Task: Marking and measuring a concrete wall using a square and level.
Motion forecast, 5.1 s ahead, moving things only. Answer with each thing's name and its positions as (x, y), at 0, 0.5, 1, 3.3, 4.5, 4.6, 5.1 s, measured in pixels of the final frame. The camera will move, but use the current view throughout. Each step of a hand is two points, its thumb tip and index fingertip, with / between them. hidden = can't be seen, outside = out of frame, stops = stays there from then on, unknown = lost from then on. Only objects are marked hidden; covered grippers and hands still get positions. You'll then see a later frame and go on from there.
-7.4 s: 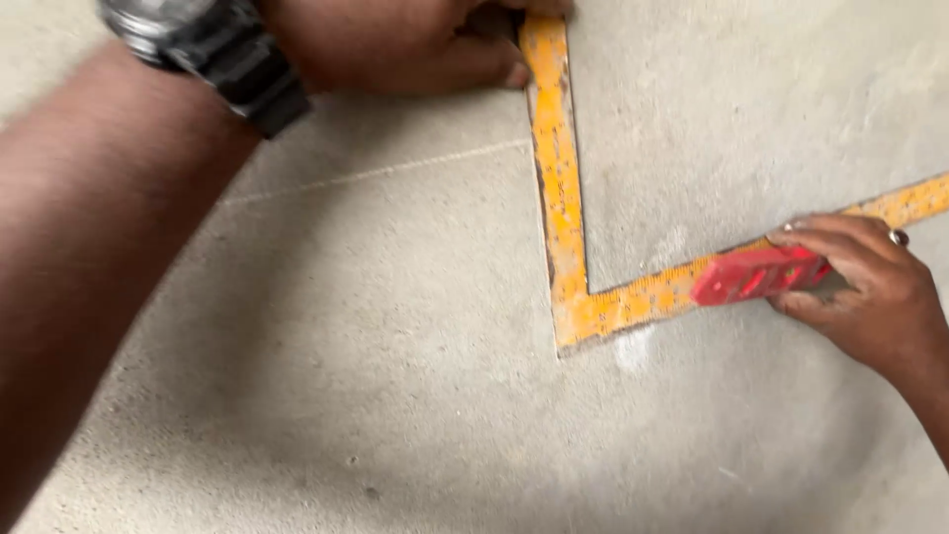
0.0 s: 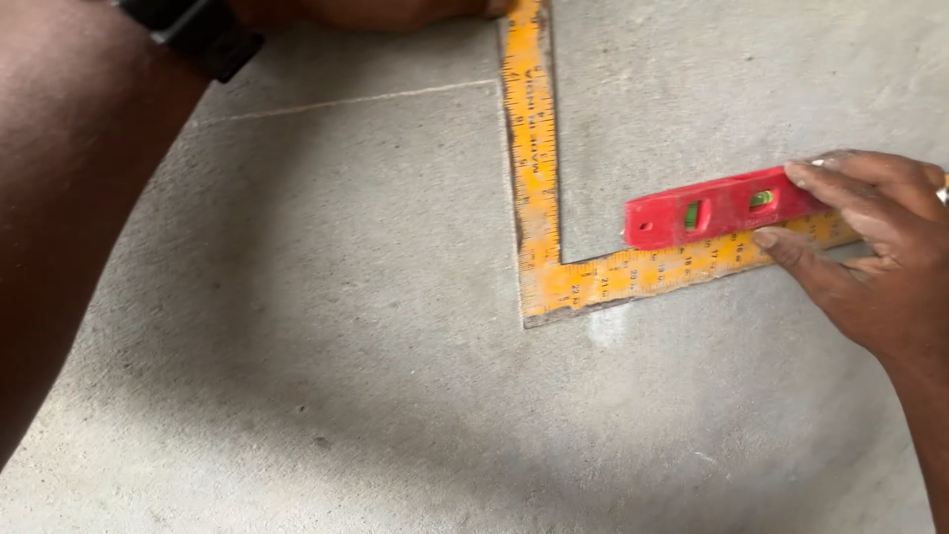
yellow metal framing square: (590, 283) (584, 280) (578, 283) (540, 286) (560, 301) (570, 298) (578, 296)
red spirit level: (727, 206) (720, 198) (709, 208) (649, 217) (669, 232) (680, 231) (683, 231)
small white chalk piece: hidden hidden hidden (791, 297) (748, 289) stops
right hand: (763, 235)/(796, 173) (757, 223)/(787, 166) (745, 225)/(771, 174) (785, 298)/(797, 284) (749, 298)/(758, 290) (753, 296)/(765, 287) (747, 298)/(752, 286)

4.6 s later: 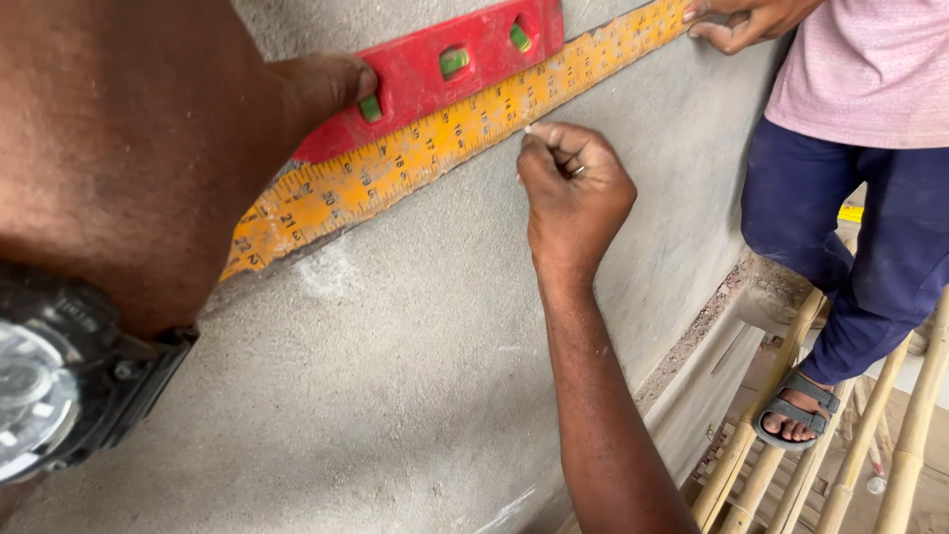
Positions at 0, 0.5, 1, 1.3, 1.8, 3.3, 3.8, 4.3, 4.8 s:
yellow metal framing square: (319, 205) (322, 202) (420, 151) (440, 114) (600, 54) (514, 152) (510, 143) (370, 257) (357, 270)
red spirit level: (430, 77) (428, 76) (424, 60) (422, 36) outside (558, 32) (554, 24) (489, 117) (494, 127)
small white chalk piece: (528, 129) (527, 129) hidden hidden hidden hidden hidden (579, 186) (568, 176)
left hand: (339, 114)/(261, 49) (309, 127)/(246, 77) (183, 149)/(53, 225) (130, 191)/(0, 277) (203, 203)/(127, 235) (421, 58)/(324, 77) (430, 67)/(322, 70) (400, 139)/(157, 79) (363, 134)/(95, 61)
right hand: (531, 141)/(539, 129) (524, 146)/(527, 131) (568, 115)/(567, 120) (514, 146)/(513, 171) (415, 307)/(425, 296) (563, 183)/(552, 199) (311, 377)/(330, 366) (588, 202)/(582, 187) (576, 184)/(574, 174)

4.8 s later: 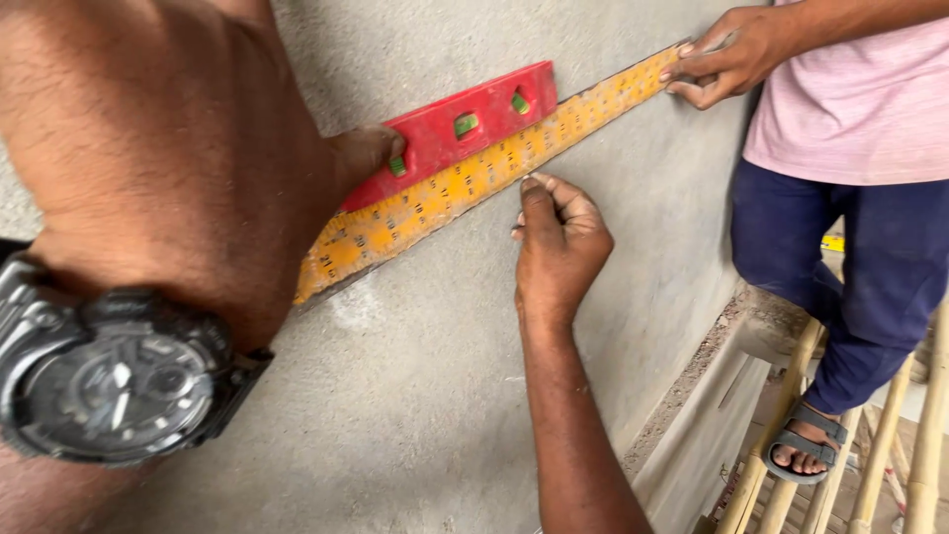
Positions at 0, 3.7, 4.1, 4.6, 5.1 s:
yellow metal framing square: (348, 249) hidden (333, 286) (320, 280) (314, 284)
red spirit level: (449, 133) hidden (447, 147) (437, 151) (438, 143)
small white chalk piece: (526, 178) (538, 182) (541, 185) (554, 277) hidden
right hand: (533, 184)/(532, 177) (549, 191)/(547, 189) (547, 188)/(548, 181) (569, 270)/(568, 270) (558, 47)/(544, 45)

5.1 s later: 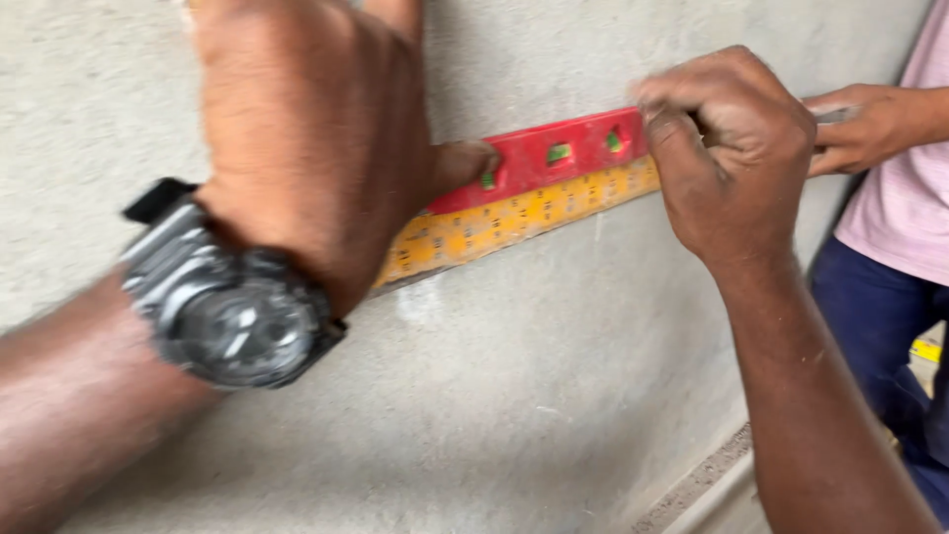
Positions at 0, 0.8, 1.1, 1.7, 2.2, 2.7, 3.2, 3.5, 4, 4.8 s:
yellow metal framing square: (418, 248) (392, 246) (380, 264) (416, 431) outside (592, 399) (590, 329) (602, 317) (602, 315) (623, 312)
red spirit level: (546, 157) (864, 66) (704, 171) (732, 239) (678, 419) (644, 533) (578, 504) (582, 489) (583, 482) (605, 467)
left hand: (463, 165)/outside (335, 127)/outside (239, 196)/(267, 25) (186, 319)/(193, 267) outside/(392, 525) (474, 399)/(420, 423) (479, 351)/(492, 314) (489, 348)/(527, 292) (505, 339)/(532, 284) (523, 357)/(536, 312)
right hand: (656, 105)/(646, 100) (762, 157)/(838, 114) (688, 219)/(721, 192) (706, 281)/(736, 262) unknown

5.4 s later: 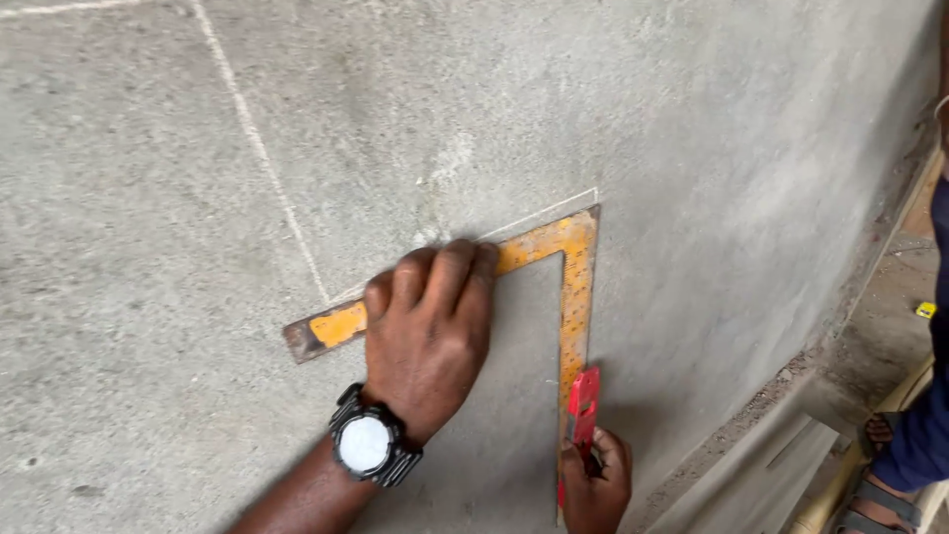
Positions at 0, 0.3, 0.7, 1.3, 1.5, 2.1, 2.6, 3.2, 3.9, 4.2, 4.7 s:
yellow metal framing square: (578, 267) (583, 256) (580, 268) (586, 262) (583, 271) (587, 284) (585, 271) (599, 264) (596, 253) (567, 245) (561, 293)
red spirit level: (581, 423) (590, 420) (588, 420) (595, 442) (595, 433) (588, 436) (604, 428) (621, 420) (622, 428) (612, 304) (453, 231)
left hand: (473, 291)/(484, 250) (478, 267)/(482, 237) (471, 273)/(476, 242) (475, 271)/(472, 244) (478, 270)/(471, 244) (422, 312)/(442, 267) (317, 356)/(297, 324) (315, 359)/(302, 333) (322, 346)/(317, 319) (325, 358)/(321, 317) (302, 369)/(308, 325)
right hand: (570, 444)/(588, 431) (577, 441)/(595, 426) (572, 441)/(593, 427) (577, 461)/(593, 447) (578, 452)/(590, 438) (570, 456)/(576, 441) (587, 446)/(601, 441) (602, 438)/(609, 429) (607, 450)/(617, 434) (608, 334)/(650, 292) (500, 256)/(479, 195)

